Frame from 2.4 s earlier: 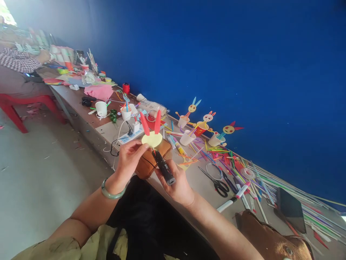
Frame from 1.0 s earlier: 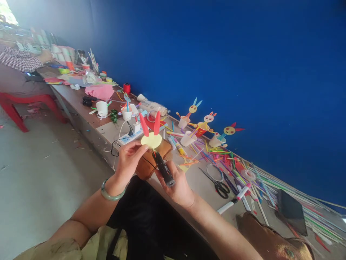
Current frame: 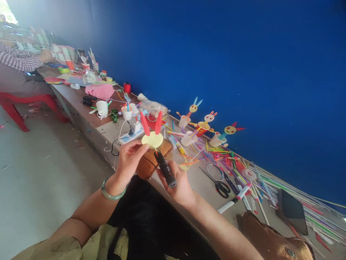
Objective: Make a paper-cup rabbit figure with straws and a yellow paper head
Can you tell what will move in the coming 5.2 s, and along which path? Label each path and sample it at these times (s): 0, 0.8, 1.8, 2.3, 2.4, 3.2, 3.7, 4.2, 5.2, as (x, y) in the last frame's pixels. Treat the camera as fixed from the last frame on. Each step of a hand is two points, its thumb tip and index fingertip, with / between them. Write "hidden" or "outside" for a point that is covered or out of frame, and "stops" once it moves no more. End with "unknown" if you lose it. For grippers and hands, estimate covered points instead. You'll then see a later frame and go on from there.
yellow paper rabbit head with red ears: (152, 139) (152, 139) (152, 140) (153, 141) (153, 141) (153, 140) (154, 141) (153, 141) (111, 125)
black hot glue gun: (165, 169) (165, 169) (164, 169) (165, 169) (164, 170) (165, 169) (165, 169) (165, 170) (172, 123)
left hand: (150, 144)/(149, 147) (150, 144)/(148, 147) (151, 145)/(148, 148) (150, 145)/(149, 147) (151, 144)/(149, 147) (151, 144)/(150, 146) (151, 145)/(150, 147) (151, 145)/(149, 148) (111, 131)/(108, 136)
right hand: (158, 172)/(163, 172) (158, 172)/(162, 171) (158, 171)/(162, 170) (158, 171)/(162, 170) (158, 172)/(162, 170) (159, 171)/(163, 169) (158, 171)/(162, 170) (158, 171)/(162, 170) (161, 126)/(166, 126)

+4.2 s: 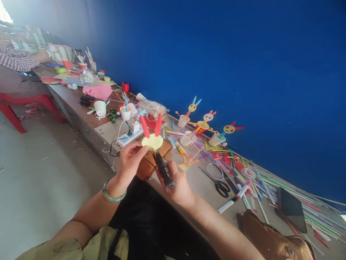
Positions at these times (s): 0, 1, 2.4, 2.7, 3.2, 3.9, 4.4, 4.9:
yellow paper rabbit head with red ears: (152, 142) (109, 126) (208, 135) (218, 138) (213, 157) (220, 137) (222, 148) (230, 157)
black hot glue gun: (164, 170) (171, 123) hidden hidden hidden hidden hidden hidden
white paper cup with purple and yellow straws: (187, 139) (187, 139) (187, 139) (187, 139) (187, 139) (187, 139) (189, 139) (194, 143)
left hand: (150, 145)/(148, 148) (109, 131)/(106, 137) (202, 137)/(198, 139) (215, 141)/(209, 145) (220, 161)/(216, 168) (196, 132)/(197, 118) (192, 135)/(196, 128) (193, 143)/(199, 143)
right hand: (157, 172)/(161, 170) (160, 126)/(166, 126) (219, 147)/(218, 149) (228, 149)/(225, 148) (224, 159)/(221, 159) (226, 140)/(226, 144) (229, 151)/(228, 155) (238, 161)/(236, 166)

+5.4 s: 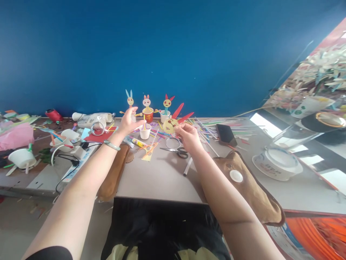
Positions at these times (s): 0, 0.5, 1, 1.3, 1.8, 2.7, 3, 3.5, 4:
yellow paper rabbit head with red ears: (170, 126) (171, 126) (171, 127) (169, 128) (179, 122) (167, 134) (153, 145) (154, 142) (169, 132)
white paper cup with purple and yellow straws: (145, 132) (144, 131) (145, 132) (146, 132) (152, 126) (147, 114) (150, 114) (153, 117) (155, 152)
left hand: (145, 121)/(139, 109) (146, 125)/(140, 125) (146, 129)/(142, 130) (147, 127)/(142, 128) (153, 125)/(152, 125) (140, 110)/(145, 109) (143, 111)/(146, 113) (144, 111)/(144, 115) (158, 146)/(156, 144)
right hand: (174, 126)/(178, 130) (175, 127)/(179, 130) (175, 127)/(179, 131) (173, 128)/(177, 131) (183, 122)/(187, 127) (172, 136)/(174, 137) (159, 148)/(159, 150) (164, 144)/(165, 144) (173, 132)/(177, 132)

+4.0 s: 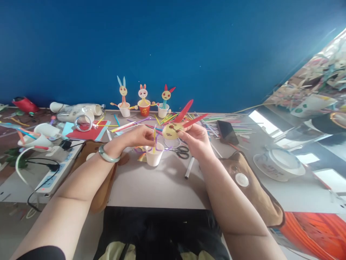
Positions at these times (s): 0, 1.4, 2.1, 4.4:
yellow paper rabbit head with red ears: (172, 131) (166, 137) (165, 137) (167, 134)
white paper cup with purple and yellow straws: (154, 155) (157, 163) (157, 165) (159, 160)
left hand: (157, 147)/(154, 144) (163, 154)/(161, 154) (164, 155)/(161, 154) (167, 145)/(162, 148)
right hand: (179, 132)/(182, 132) (166, 138)/(173, 136) (166, 138)/(175, 138) (163, 140)/(172, 133)

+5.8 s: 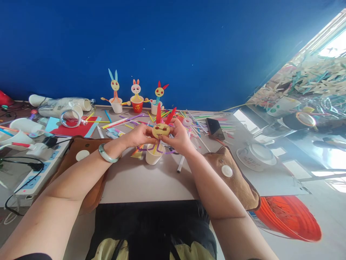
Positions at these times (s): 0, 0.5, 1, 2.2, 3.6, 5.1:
yellow paper rabbit head with red ears: (161, 131) (161, 130) (160, 130) (161, 130) (154, 132) (162, 156)
white paper cup with purple and yellow straws: (154, 155) (152, 154) (153, 155) (153, 155) hidden (160, 118)
right hand: (157, 138)/(165, 123) (156, 137)/(165, 123) (156, 137)/(164, 123) (157, 137)/(164, 122) (164, 136)/(164, 135) (170, 147)/(166, 151)

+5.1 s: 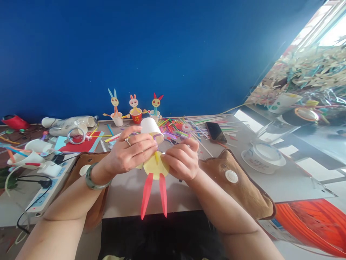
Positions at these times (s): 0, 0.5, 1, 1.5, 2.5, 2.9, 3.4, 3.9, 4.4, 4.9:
yellow paper rabbit head with red ears: (156, 165) (158, 165) (158, 166) (159, 168) (158, 171) (158, 166) (156, 145) (157, 143) (155, 140) (135, 120)
white paper cup with purple and yellow straws: (152, 129) (151, 129) (152, 130) (152, 131) (153, 130) (154, 138) (151, 169) (151, 171) (151, 167) (145, 147)
left hand: (148, 149)/(160, 153) (149, 151)/(160, 154) (150, 152)/(159, 156) (150, 152)/(159, 156) (150, 153)/(155, 157) (154, 152)/(160, 153) (161, 155)/(160, 148) (159, 154)/(159, 147) (159, 151)/(157, 144) (143, 129)/(141, 126)
right hand: (164, 156)/(160, 160) (163, 156)/(159, 159) (162, 156)/(156, 159) (163, 157)/(157, 159) (166, 160)/(159, 163) (160, 155)/(158, 155) (156, 150)/(160, 149) (156, 146)/(162, 148) (156, 144)/(160, 145) (167, 128)/(168, 129)

